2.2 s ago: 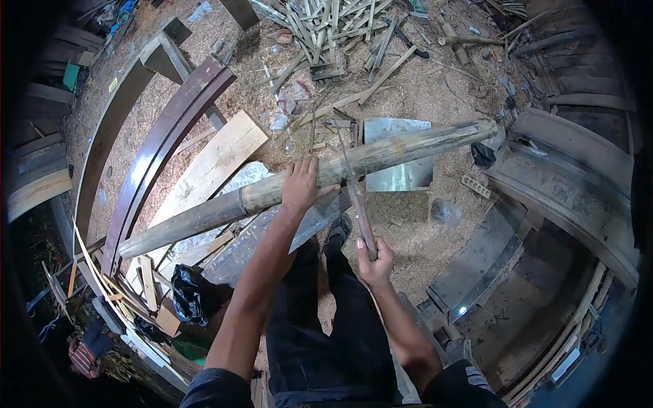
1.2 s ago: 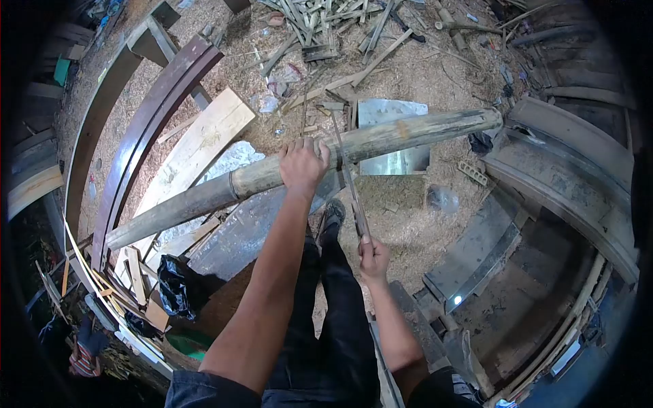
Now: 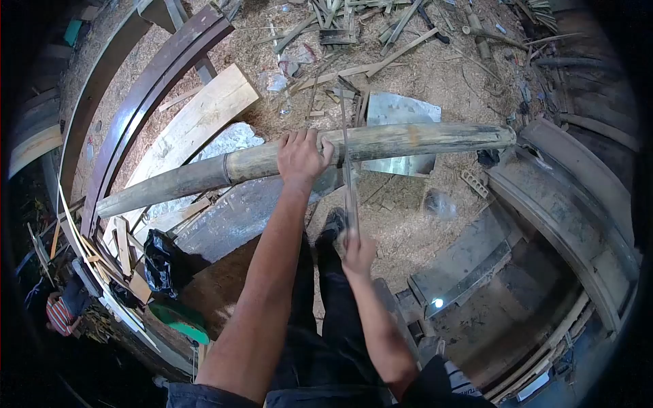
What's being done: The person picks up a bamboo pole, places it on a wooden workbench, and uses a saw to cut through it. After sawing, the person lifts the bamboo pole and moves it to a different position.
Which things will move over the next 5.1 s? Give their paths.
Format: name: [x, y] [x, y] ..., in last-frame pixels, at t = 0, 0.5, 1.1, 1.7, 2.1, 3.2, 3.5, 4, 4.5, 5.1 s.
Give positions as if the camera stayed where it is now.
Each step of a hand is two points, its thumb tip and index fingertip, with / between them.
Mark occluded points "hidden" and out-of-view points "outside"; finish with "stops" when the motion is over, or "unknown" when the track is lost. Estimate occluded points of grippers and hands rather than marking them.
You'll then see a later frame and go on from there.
hand saw with wooden handle: [348, 173] [349, 190] [351, 222] [349, 182] [350, 185] [347, 175] [348, 177] [347, 234] [348, 216] [353, 200]
right hand: [351, 230]/[347, 246] [349, 243]/[344, 259] [350, 273]/[345, 285] [353, 231]/[349, 251] [350, 240]/[351, 256] [349, 224]/[344, 242] [347, 225]/[344, 244] [343, 279]/[341, 290] [338, 257]/[346, 262] [349, 251]/[351, 260]

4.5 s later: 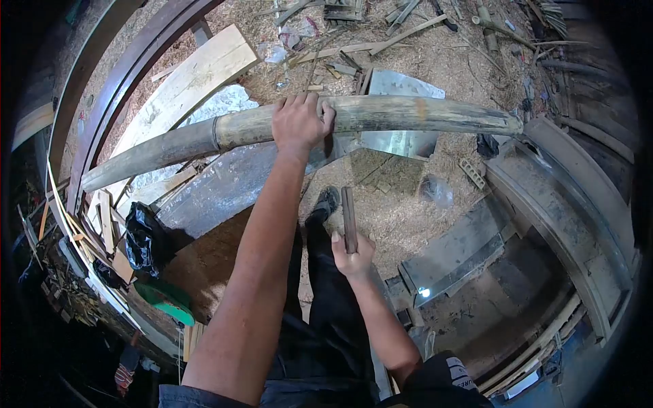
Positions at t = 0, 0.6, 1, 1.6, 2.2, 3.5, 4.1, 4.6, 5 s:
hand saw with wooden handle: [347, 190] [353, 173] [352, 171] [349, 166] [350, 127] [351, 125] [353, 186] stops
right hand: [334, 235]/[342, 242] [346, 228]/[348, 240] [345, 226]/[345, 230] [341, 225]/[342, 230] [347, 189]/[346, 201] [345, 180]/[347, 193] [344, 241]/[345, 250] [347, 239]/[348, 244] [344, 242]/[344, 250]

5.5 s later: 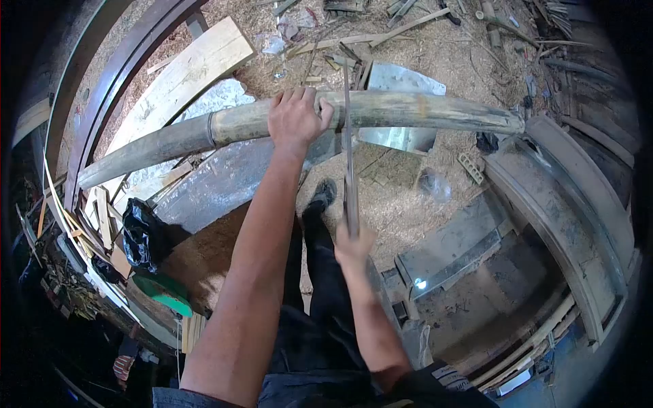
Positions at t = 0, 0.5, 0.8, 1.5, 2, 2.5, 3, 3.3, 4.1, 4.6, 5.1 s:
hand saw with wooden handle: [350, 159] [349, 126] [350, 189] [349, 124] [349, 156] [350, 186] [350, 190] [350, 135] [349, 115] [350, 126] [350, 149]
right hand: [342, 215]/[344, 225] [342, 190]/[343, 201] [338, 236]/[340, 243] [340, 188]/[341, 204] [339, 216]/[341, 224] [339, 244]/[342, 253] [338, 243]/[339, 250] [341, 194]/[343, 206] [343, 179]/[342, 191] [343, 187]/[345, 201] [342, 210]/[344, 220]

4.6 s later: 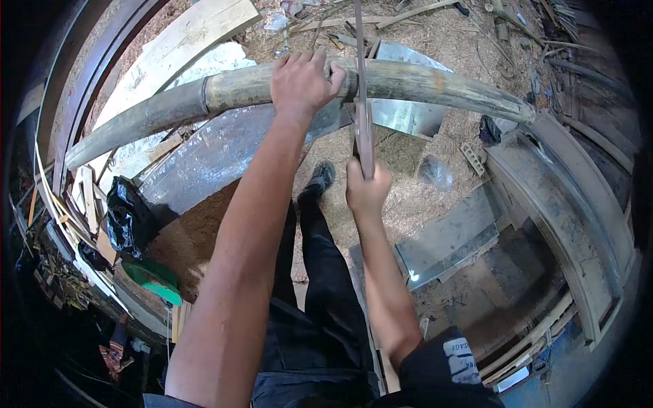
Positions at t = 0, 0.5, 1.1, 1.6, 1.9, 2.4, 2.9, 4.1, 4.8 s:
hand saw with wooden handle: [363, 94] [361, 120] [360, 162] [361, 108] [359, 158] [364, 92] [364, 112] [358, 155] [358, 189]
left hand: [332, 64]/[320, 56] [333, 65]/[322, 56] [330, 64]/[322, 55] [333, 64]/[320, 62] [334, 62]/[318, 58] [335, 67]/[318, 63] [336, 92]/[330, 48] [337, 79]/[313, 73] [333, 70]/[313, 67]
right hand: [352, 161]/[353, 177] [350, 187]/[350, 199] [349, 224]/[348, 234] [351, 176]/[351, 191] [346, 211]/[348, 223] [347, 158]/[351, 167] [355, 167]/[358, 160] [346, 187]/[348, 179] [349, 219]/[354, 204]

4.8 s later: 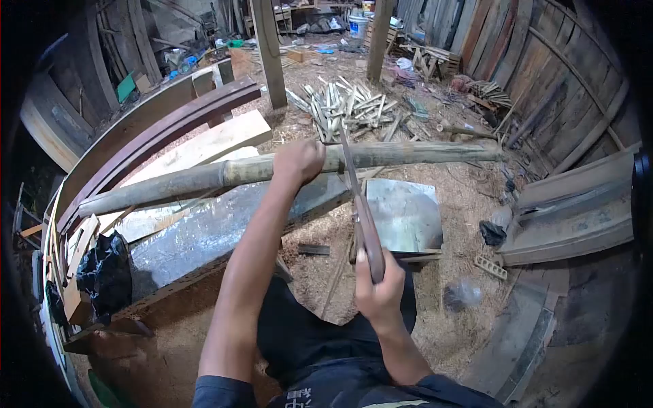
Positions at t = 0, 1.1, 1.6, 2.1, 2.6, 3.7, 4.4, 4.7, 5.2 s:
hand saw with wooden handle: [358, 197] [354, 192] [355, 199] [348, 156] [345, 156] [345, 152] [353, 189] [347, 166] [353, 199]
right hand: [360, 246]/[363, 235] [354, 237]/[358, 234] [355, 253]/[355, 251] [351, 200]/[351, 202] [348, 197]/[349, 202] [348, 195]/[348, 199] [356, 249]/[358, 253] [350, 221]/[353, 224] [353, 253]/[356, 249]

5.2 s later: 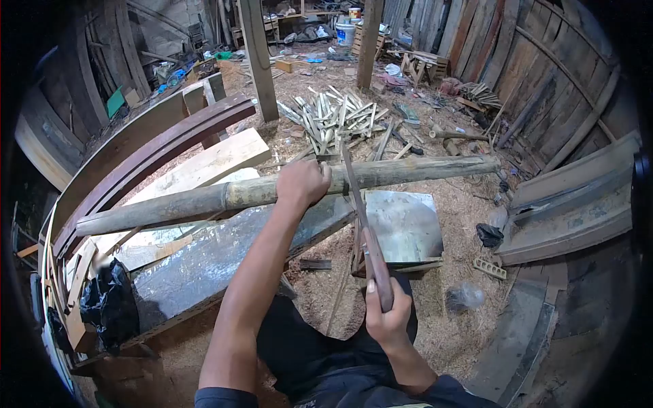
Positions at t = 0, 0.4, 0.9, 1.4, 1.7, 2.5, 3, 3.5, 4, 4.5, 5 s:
long bamboo pole: [304, 184] [305, 184] [305, 184] [304, 184] [304, 184] [304, 184] [304, 183] [302, 182] [307, 192] [317, 197] [328, 201]
hand saw with wooden handle: [364, 223] [363, 222] [356, 197] [350, 177] [361, 210] [359, 216] [355, 183] [348, 198] [390, 233] [382, 245] [401, 238]
left hand: [325, 164]/[312, 172] [325, 163]/[311, 173] [326, 167]/[312, 176] [327, 167]/[313, 178] [327, 167]/[312, 178] [327, 166]/[312, 175] [326, 167]/[312, 177] [324, 164]/[309, 176] [336, 177]/[313, 185] [353, 206]/[322, 178] [372, 201]/[348, 178]
right hand: [367, 278]/[369, 272] [365, 277]/[368, 269] [361, 251]/[363, 248] [350, 219]/[352, 223] [366, 265]/[367, 262] [364, 271]/[365, 265] [358, 230]/[357, 234] [341, 238]/[344, 239] [388, 294]/[386, 298] [392, 314]/[378, 314] [413, 297]/[398, 306]

